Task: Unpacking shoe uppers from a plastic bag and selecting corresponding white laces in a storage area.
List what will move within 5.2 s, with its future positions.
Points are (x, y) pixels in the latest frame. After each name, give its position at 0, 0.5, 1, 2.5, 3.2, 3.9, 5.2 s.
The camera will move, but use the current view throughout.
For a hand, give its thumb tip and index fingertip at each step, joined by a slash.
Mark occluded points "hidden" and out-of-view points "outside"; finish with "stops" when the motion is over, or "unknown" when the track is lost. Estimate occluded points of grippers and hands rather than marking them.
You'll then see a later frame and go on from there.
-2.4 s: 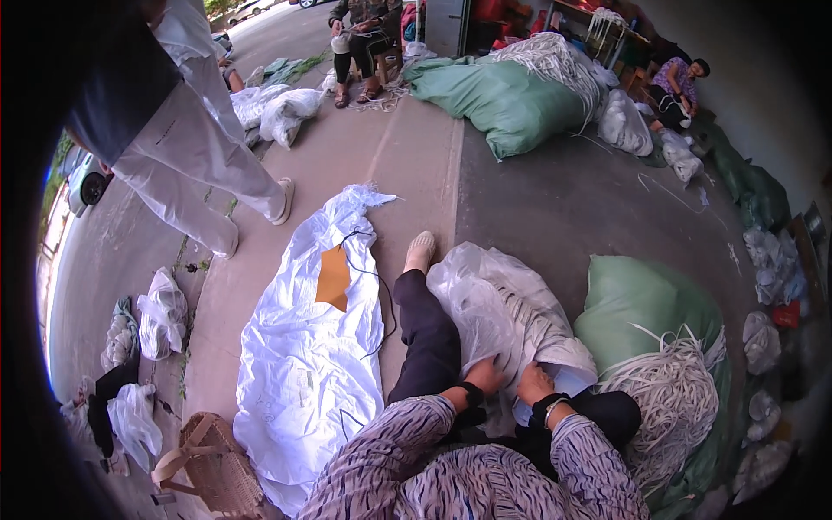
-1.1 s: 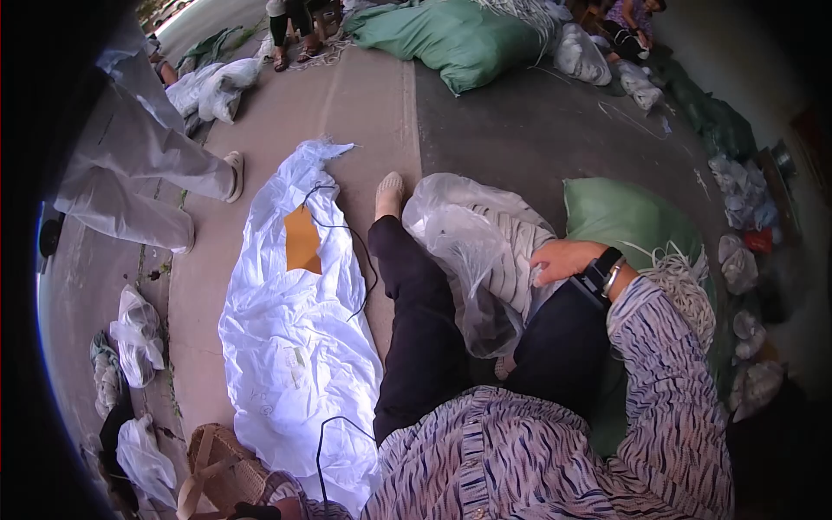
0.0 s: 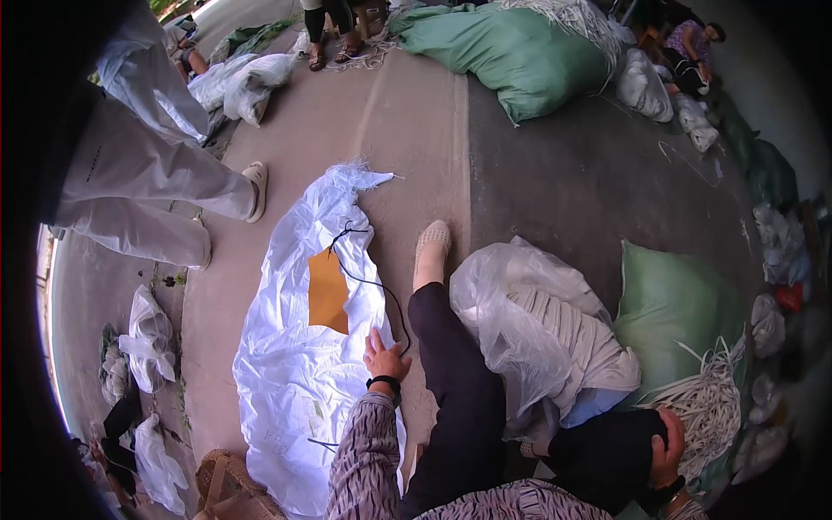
thin black cable: (394, 303) (392, 291) (388, 294) (314, 477) (345, 514) hidden outside
left hand: (408, 360)/(400, 345) (411, 328)/(412, 317) (399, 310)/(384, 292) (389, 470)/(376, 464) (396, 473)/(390, 468) (367, 473)/(362, 467) (470, 485)/(435, 440)
right hand: (655, 438)/(662, 415) (659, 438)/(665, 415) (661, 440)/(667, 418) (664, 418)/(666, 400) (651, 394)/(657, 376) (631, 418)/(647, 396) unknown

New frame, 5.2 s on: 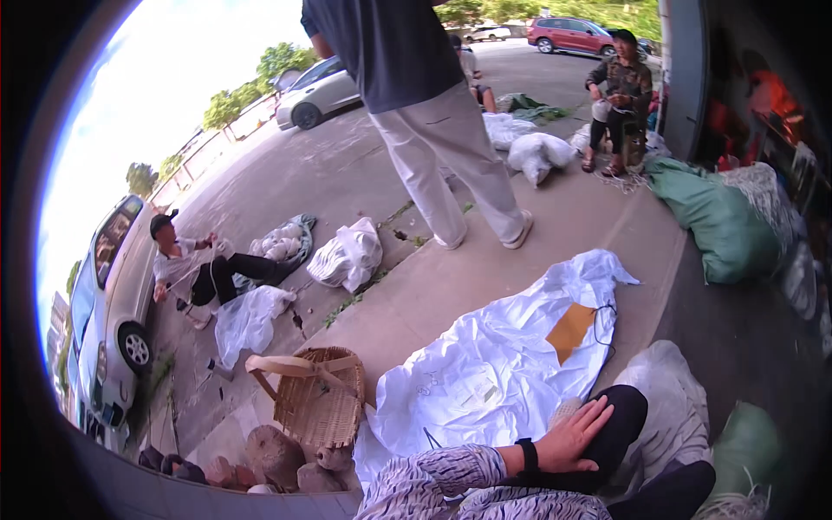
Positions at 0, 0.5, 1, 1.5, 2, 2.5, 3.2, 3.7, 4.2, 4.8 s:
left hand: (594, 465)/(611, 405) (601, 463)/(616, 403) (609, 469)/(626, 410) (630, 393)/(625, 398) (634, 444)/(650, 424) outside unknown

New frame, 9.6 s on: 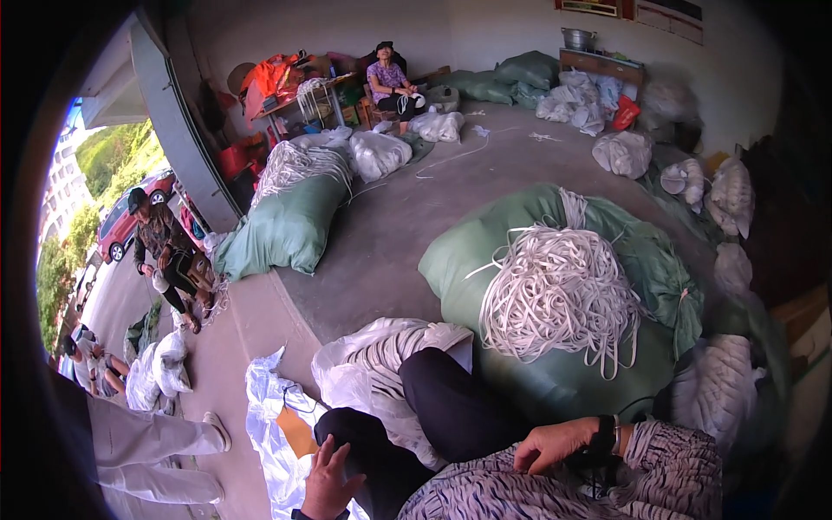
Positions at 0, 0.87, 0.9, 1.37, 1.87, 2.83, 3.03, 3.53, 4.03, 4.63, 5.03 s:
bunch of white laces: hidden hidden hidden (589, 263) (534, 320) (555, 217) (560, 196) (615, 226) (576, 299) (487, 305) (454, 388)
left hand: (362, 480)/(347, 445) (369, 454)/(347, 410) (371, 454)/(348, 410) (377, 449)/(350, 409) (382, 447)/(355, 405) (371, 466)/(356, 432) (365, 467)/(353, 436) (366, 471)/(354, 439) (373, 480)/(359, 445) (378, 480)/(341, 429) (407, 470)/(399, 442)
right hand: (531, 474)/(523, 473) (545, 352)/(546, 350) (554, 331)/(555, 327) (580, 261)/(594, 249) (524, 350)/(519, 343) (571, 202)/(566, 199) (568, 177)/(560, 173) (638, 214)/(629, 200) (574, 310)/(577, 295) (511, 319)/(501, 312) (364, 479)/(356, 462)

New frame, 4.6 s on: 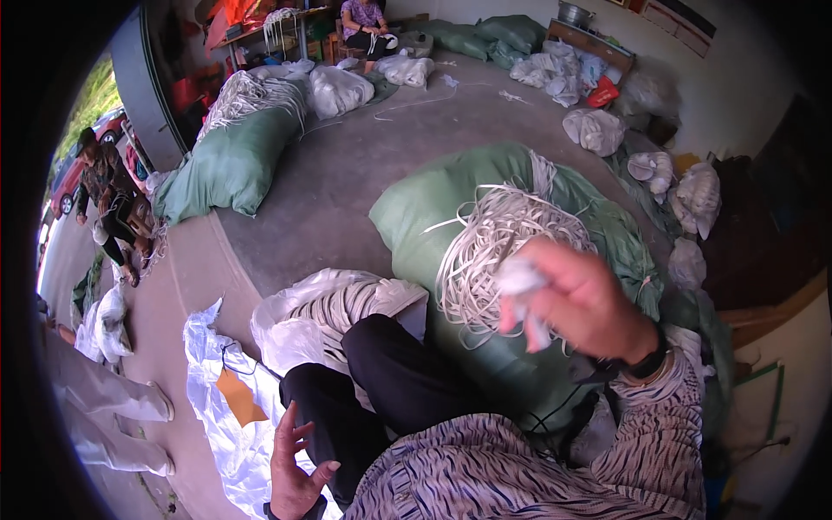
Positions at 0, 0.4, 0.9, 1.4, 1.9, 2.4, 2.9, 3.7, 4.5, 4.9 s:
bunch of white laces: (520, 286) (441, 378) (380, 446) (394, 457) stops
white sneaker upper: hidden hidden hidden hidden hidden hidden hidden (316, 367) (295, 405) (312, 415)
left hand: (343, 466)/(297, 406) (375, 455)/(363, 420) (282, 476)/(294, 477) (317, 515)/(300, 503) (338, 512)/(324, 502) (341, 509)/(330, 499) (386, 463)/(373, 439) (273, 420)/(312, 380) (292, 408)/(290, 401) (288, 413)/(262, 403)
right hand: (531, 301)/(520, 290) (336, 478)/(325, 459) (493, 394)/(496, 395) (415, 311)/(391, 280) (425, 302)/(405, 284) (396, 315)/(389, 299) (417, 279)/(405, 276) (338, 333)/(314, 298) (312, 333)/(301, 315) (324, 343)/(309, 334)

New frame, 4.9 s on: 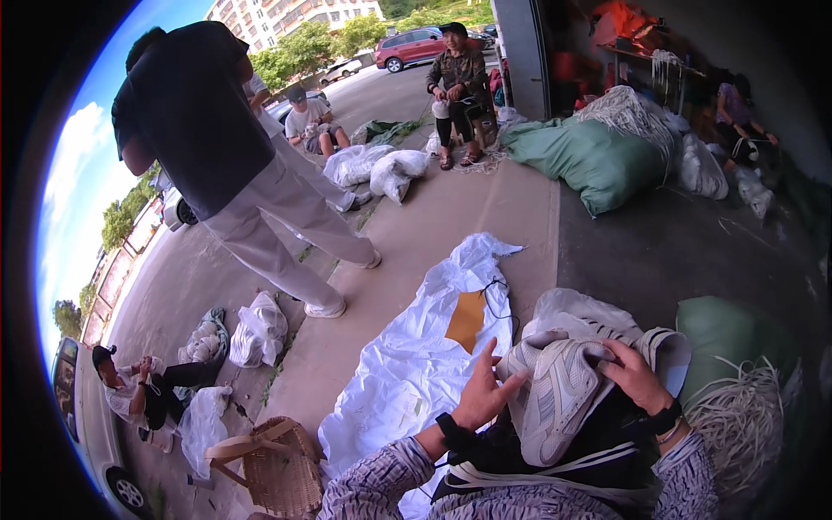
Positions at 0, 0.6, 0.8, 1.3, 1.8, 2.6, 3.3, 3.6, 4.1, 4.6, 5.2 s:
white sneaker upper: (556, 396) (552, 385) (558, 390) (547, 426) (547, 426) (547, 426) (547, 426) (547, 426) hidden hidden hidden
white sneaker upper: (601, 357) (652, 358) (633, 363) (514, 367) (528, 327) (551, 335) (592, 316) (567, 309) (544, 345) (571, 389) (556, 402)
left hand: (525, 375)/(506, 348) (510, 351)/(511, 324) (536, 356)/(533, 330) (547, 382)/(548, 347) (558, 387)/(568, 372) (568, 382)/(572, 343) (557, 367)/(560, 344) (529, 335)/(540, 328) (570, 369)/(556, 322) (519, 389)/(518, 392) (568, 376)/(558, 345)
right hand: (604, 361)/(596, 344) (681, 346)/(671, 333) (666, 362)/(655, 358) (599, 359)/(585, 364) (582, 316)/(570, 322) (600, 328)/(588, 320) (609, 314)/(599, 313) (603, 303)/(592, 302) (592, 301)/(579, 305) (586, 339)/(579, 346) (593, 363)/(590, 349)

